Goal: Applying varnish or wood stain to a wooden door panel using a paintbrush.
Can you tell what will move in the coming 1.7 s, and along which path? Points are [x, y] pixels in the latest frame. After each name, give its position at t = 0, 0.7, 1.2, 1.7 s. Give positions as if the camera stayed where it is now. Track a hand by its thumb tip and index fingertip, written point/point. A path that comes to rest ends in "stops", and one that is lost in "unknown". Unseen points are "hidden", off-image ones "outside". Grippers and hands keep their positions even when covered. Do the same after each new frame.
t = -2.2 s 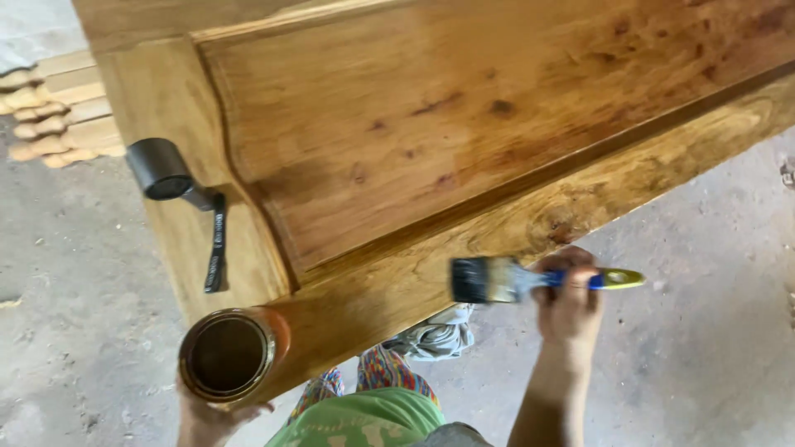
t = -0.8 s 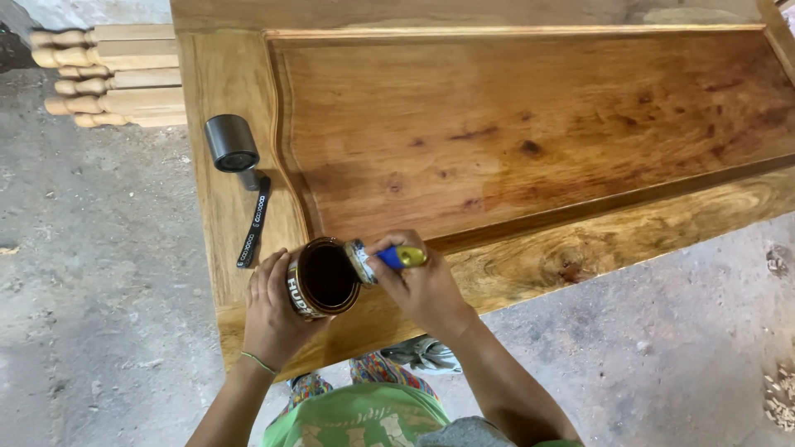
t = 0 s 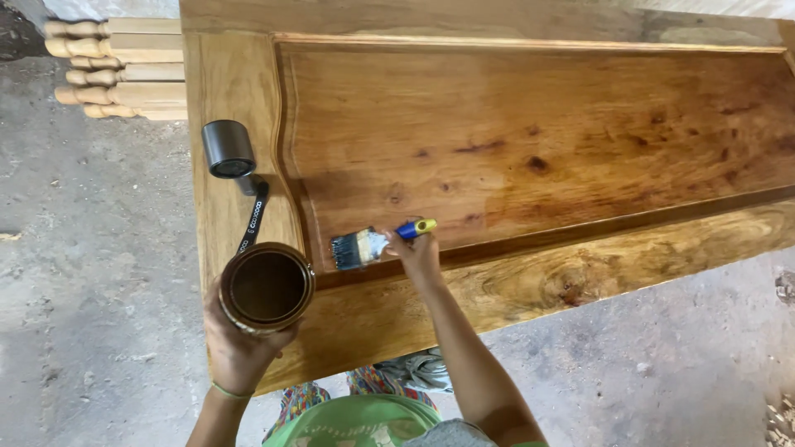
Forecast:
open can of varnish: [267, 289] [211, 322] [213, 319] [195, 327]
paintbrush with blue and yellow handle: [379, 242] [405, 240] [398, 235] [336, 246]
left hand: [297, 318]/[219, 275] [256, 344]/[183, 308] [261, 339]/[170, 312] [243, 348]/[147, 328]
right hand: [387, 234]/[392, 241] [395, 259]/[385, 248] [395, 232]/[399, 226] [340, 220]/[342, 217]

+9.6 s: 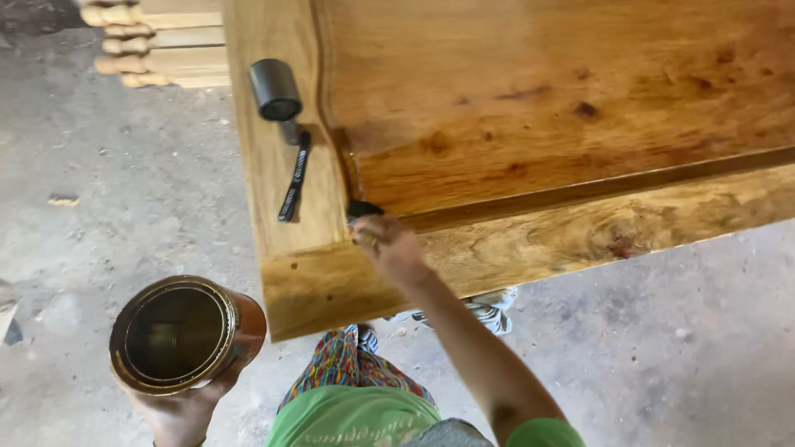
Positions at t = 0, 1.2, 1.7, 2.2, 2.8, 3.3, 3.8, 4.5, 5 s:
open can of varnish: hidden hidden hidden hidden outside [339, 8] [370, 38] [384, 38] [396, 38]
paintbrush with blue and yellow handle: [366, 226] [394, 189] [380, 198] [352, 119] [354, 129] [401, 164] [388, 178] [489, 108] [402, 29]
right hand: [355, 233]/[357, 230] [389, 185]/[397, 183] [379, 191]/[388, 190] [352, 118]/[359, 117] [355, 124]/[363, 124] [406, 159]/[411, 162] [383, 185]/[388, 180] [492, 106]/[501, 109] [394, 28]/[403, 25]

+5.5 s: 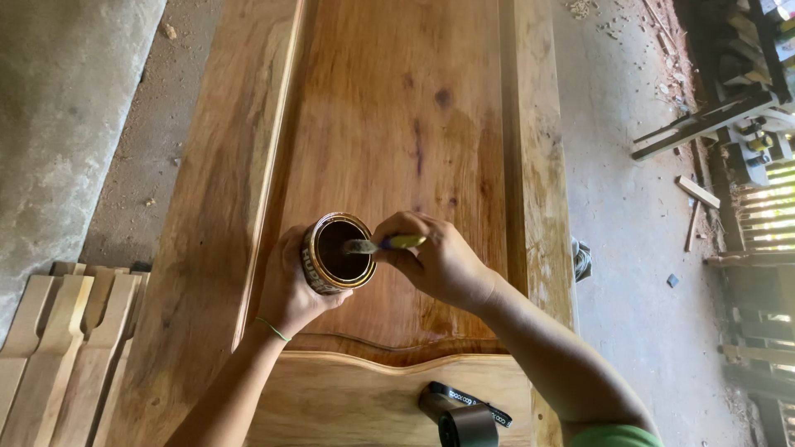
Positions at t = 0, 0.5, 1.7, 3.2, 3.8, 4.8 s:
open can of varnish: [337, 253] [342, 254] [193, 234] [203, 258] [211, 273] [222, 266]
paintbrush with blue and yellow handle: [376, 245] [379, 248] [440, 191] [488, 291] [477, 253] [457, 302]
left hand: [358, 286]/[312, 227] [356, 279]/[315, 224] [243, 258]/[153, 219] [250, 288]/[168, 257] [263, 299]/[179, 272] [264, 293]/[192, 256]
right hand: [376, 252]/[377, 239] [382, 252]/[389, 241] [440, 199]/[440, 196] [497, 297]/[497, 286] [478, 253]/[486, 242] [461, 305]/[460, 294]

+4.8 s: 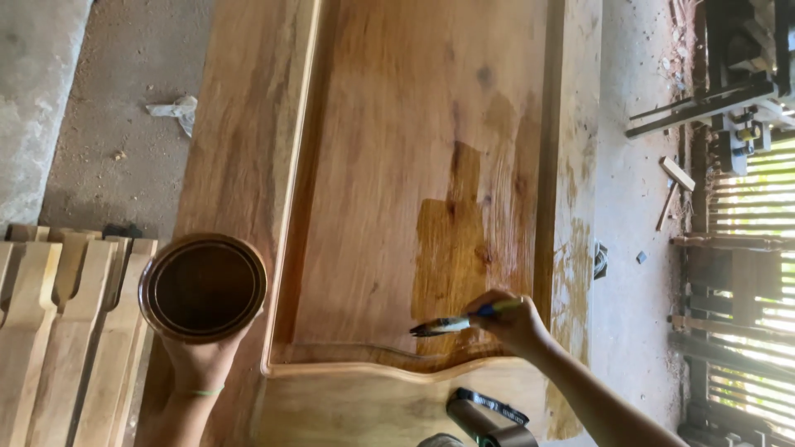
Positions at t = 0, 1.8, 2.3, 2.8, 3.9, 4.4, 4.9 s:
open can of varnish: [202, 288] hidden hidden [181, 346] [218, 255] [223, 243] [226, 237]
paintbrush with blue and yellow handle: [463, 320] [419, 120] [396, 205] [376, 82] [212, 255] [213, 290] [247, 265]
right hand: [467, 324]/[468, 313] [415, 131]/[416, 120] [401, 200]/[403, 192] [368, 82]/[377, 77] [210, 265]/[201, 246] [201, 298]/[219, 288] [250, 295]/[265, 277]

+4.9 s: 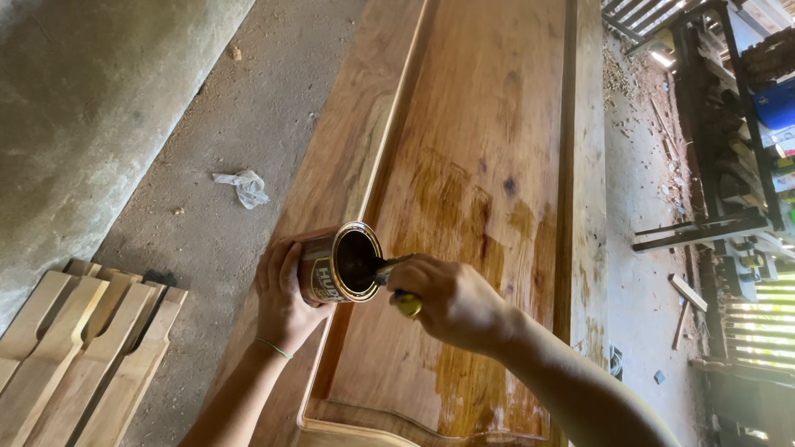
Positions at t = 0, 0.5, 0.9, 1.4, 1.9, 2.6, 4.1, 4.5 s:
open can of varnish: [340, 264] [314, 266] [314, 263] [316, 266] [321, 274] [309, 271] [322, 271] [315, 270]
paintbrush with blue and yellow handle: [389, 281] [454, 172] [426, 211] [416, 288] [440, 183] [443, 264] [520, 211] [467, 332]
left hand: [333, 288]/[302, 240] [337, 295]/[277, 250] [333, 298]/[274, 248] [336, 299]/[276, 249] [339, 304]/[279, 257] [336, 299]/[271, 247] [338, 301]/[307, 263] [339, 297]/[281, 257]
right hand: [393, 301]/[396, 291] [453, 168]/[461, 166] [427, 218]/[431, 214] [420, 280]/[422, 275] [434, 178]/[439, 179] [450, 255]/[452, 250] [515, 207]/[522, 208] [463, 349]/[467, 336]

